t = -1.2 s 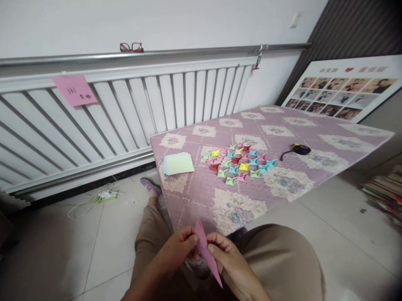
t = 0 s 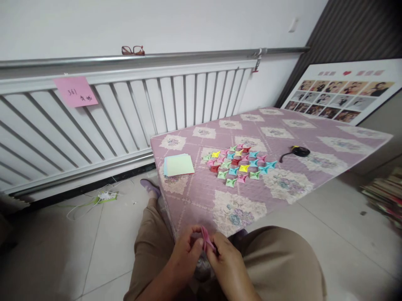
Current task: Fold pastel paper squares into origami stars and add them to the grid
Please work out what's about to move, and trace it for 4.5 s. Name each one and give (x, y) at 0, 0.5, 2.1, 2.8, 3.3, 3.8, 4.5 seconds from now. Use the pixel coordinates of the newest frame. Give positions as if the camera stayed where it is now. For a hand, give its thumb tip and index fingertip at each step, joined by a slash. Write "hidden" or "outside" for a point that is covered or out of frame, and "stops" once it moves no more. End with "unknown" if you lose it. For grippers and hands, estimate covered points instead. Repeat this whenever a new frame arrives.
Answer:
pink origami paper: (207, 240) (204, 250) (199, 252) (207, 237) (212, 230) stops
left hand: (203, 240)/(204, 231) (202, 238)/(207, 240) (196, 237)/(199, 242) (199, 232)/(197, 245) (210, 249)/(207, 251) (208, 244)/(205, 250) (208, 243)/(207, 249)
right hand: (207, 242)/(207, 249) (207, 240)/(204, 237) (203, 259)/(195, 244) (206, 247)/(205, 252) (210, 236)/(209, 241) (210, 235)/(209, 242) (210, 234)/(210, 238)

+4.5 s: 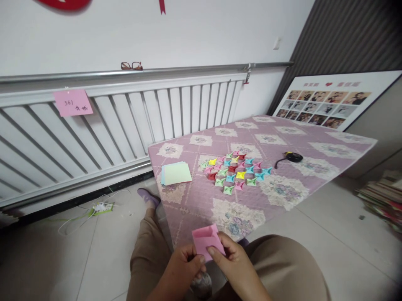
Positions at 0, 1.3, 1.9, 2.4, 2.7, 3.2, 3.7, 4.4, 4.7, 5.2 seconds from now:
pink origami paper: (207, 242) (206, 246) (206, 249) (208, 251) (208, 253) (210, 258) (208, 258) (209, 254) (209, 252) (208, 248)
left hand: (206, 256)/(205, 262) (208, 258)/(204, 265) (203, 258)/(199, 267) (200, 260)/(203, 263) (203, 261)/(200, 268) (205, 264)/(202, 272) (201, 259)/(195, 270) (201, 257)/(196, 270) (200, 257)/(197, 271) (198, 254)/(196, 269)
right hand: (208, 245)/(208, 250) (212, 243)/(211, 249) (219, 243)/(218, 251) (217, 240)/(219, 245) (217, 238)/(221, 247) (219, 239)/(218, 249) (222, 247)/(215, 254) (215, 236)/(221, 245) (216, 232)/(219, 230) (211, 232)/(210, 240)

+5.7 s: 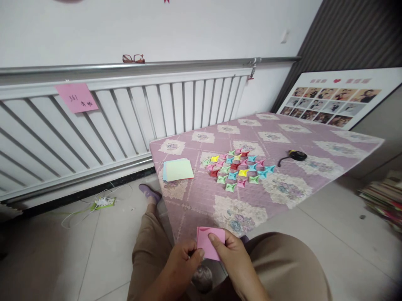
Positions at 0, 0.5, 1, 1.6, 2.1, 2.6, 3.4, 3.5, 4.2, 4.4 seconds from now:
pink origami paper: (210, 242) (210, 244) (209, 246) (211, 242) (212, 241) (209, 246) (212, 234) (211, 232) (209, 214) (208, 214)
left hand: (203, 250)/(202, 262) (202, 238)/(202, 244) (198, 231)/(198, 238) (202, 238)/(199, 246) (203, 252)/(200, 256) (200, 235)/(196, 240) (203, 243)/(200, 248) (203, 244)/(201, 249) (193, 227)/(197, 226) (199, 231)/(207, 220)
right hand: (208, 233)/(204, 233) (208, 237)/(208, 242) (207, 237)/(207, 243) (209, 233)/(208, 238) (211, 230)/(211, 237) (206, 235)/(206, 242) (210, 223)/(209, 230) (210, 221)/(209, 228) (207, 207)/(208, 213) (205, 208)/(206, 213)

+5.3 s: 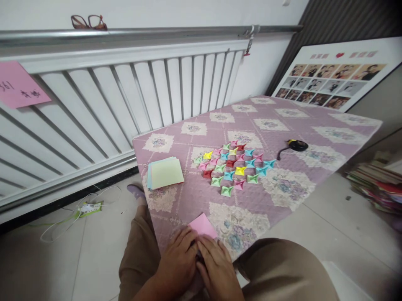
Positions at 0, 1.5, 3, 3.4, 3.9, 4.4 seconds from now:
left hand: (193, 252)/(202, 240) (193, 260)/(203, 240) (190, 251)/(190, 219) (190, 231)/(195, 225) (202, 244)/(199, 227) (202, 244)/(198, 227)
right hand: (203, 259)/(195, 241) (199, 253)/(199, 220) (206, 253)/(201, 242) (206, 245)/(200, 242) (204, 225)/(207, 210) (205, 223)/(205, 214)

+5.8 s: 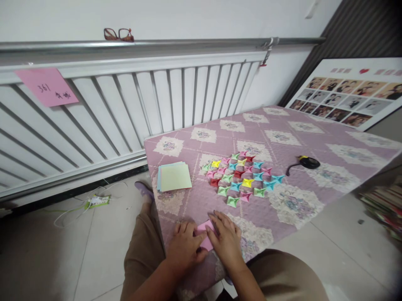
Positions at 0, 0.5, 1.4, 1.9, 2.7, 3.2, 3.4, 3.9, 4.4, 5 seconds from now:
left hand: (207, 251)/(206, 233) (206, 251)/(207, 233) (196, 234)/(199, 232) (198, 230)/(198, 231) (196, 233)/(196, 235) (198, 231)/(197, 233) (197, 230)/(196, 232) (195, 231)/(195, 234) (195, 232)/(193, 235) (196, 237)/(193, 238)
right hand: (209, 227)/(209, 216) (210, 227)/(208, 219) (210, 232)/(209, 234) (209, 234)/(210, 236) (217, 243)/(215, 248) (216, 239)/(215, 244) (216, 237)/(216, 245) (218, 241)/(215, 245) (217, 242)/(215, 247) (216, 244)/(213, 243)

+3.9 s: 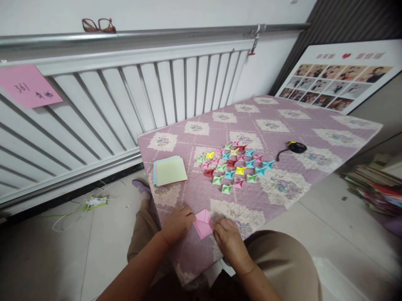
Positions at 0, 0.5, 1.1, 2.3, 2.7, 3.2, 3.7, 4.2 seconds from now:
left hand: (193, 219)/(193, 222) (193, 221)/(192, 223) (194, 224)/(192, 226) (192, 230)/(197, 220) (186, 224)/(190, 215) (198, 255)/(205, 232) stops
right hand: (215, 226)/(212, 230) (213, 227)/(212, 232) (213, 229)/(210, 229) (206, 242)/(201, 227) (203, 245)/(199, 228) (206, 253)/(204, 231) (217, 228)/(216, 217) (209, 214)/(208, 212)

